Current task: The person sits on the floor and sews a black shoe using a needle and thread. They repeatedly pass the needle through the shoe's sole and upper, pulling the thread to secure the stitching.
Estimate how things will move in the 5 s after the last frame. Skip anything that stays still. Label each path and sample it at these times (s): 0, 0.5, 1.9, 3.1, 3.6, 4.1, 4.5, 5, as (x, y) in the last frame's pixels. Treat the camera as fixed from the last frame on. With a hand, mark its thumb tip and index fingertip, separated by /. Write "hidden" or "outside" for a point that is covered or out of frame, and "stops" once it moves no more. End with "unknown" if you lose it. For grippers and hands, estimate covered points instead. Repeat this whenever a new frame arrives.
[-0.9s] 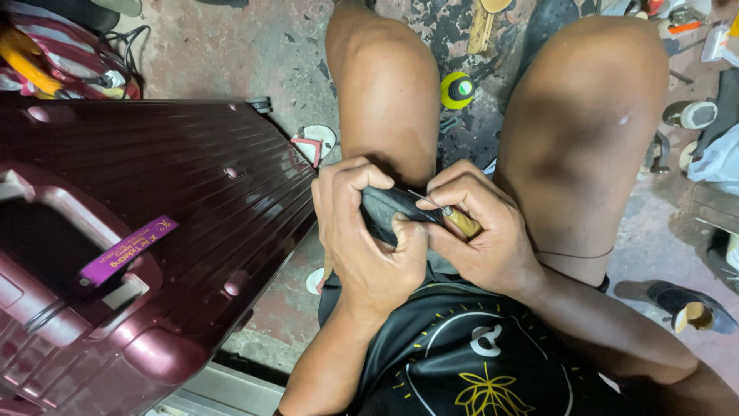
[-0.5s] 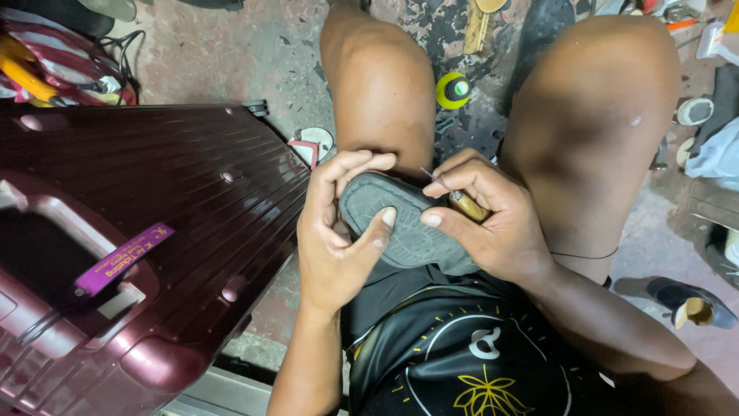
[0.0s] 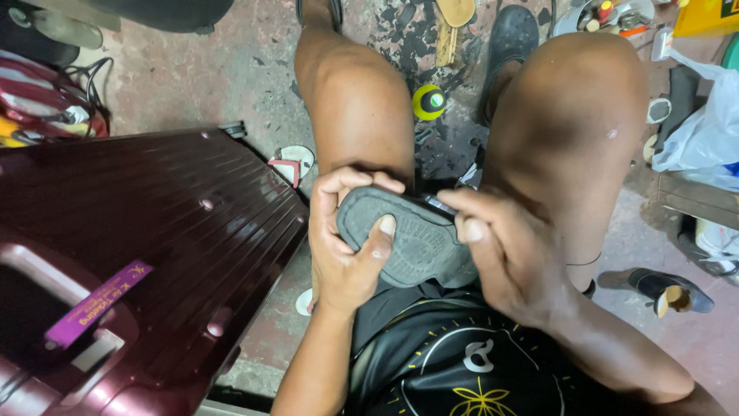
black shoe with grey sole: (406, 238) (399, 234) (399, 243) (403, 242) (400, 243) (401, 250) (401, 243) (405, 261)
stitching awl with wooden handle: (446, 208) hidden (485, 224) (471, 275) (512, 266) (566, 254) (621, 242) hidden
left hand: (392, 221)/(365, 182) (383, 223)/(366, 186) (372, 236)/(354, 197) (382, 228)/(361, 197) (375, 238)/(355, 204) (380, 244)/(362, 212) (377, 233)/(359, 201) (378, 248)/(360, 213)
right hand: (470, 220)/(454, 194) (448, 234)/(422, 205) (454, 220)/(464, 212) (434, 273)/(425, 276) (468, 232)/(446, 210) (458, 239)/(436, 223) (629, 234)/(612, 211) outside

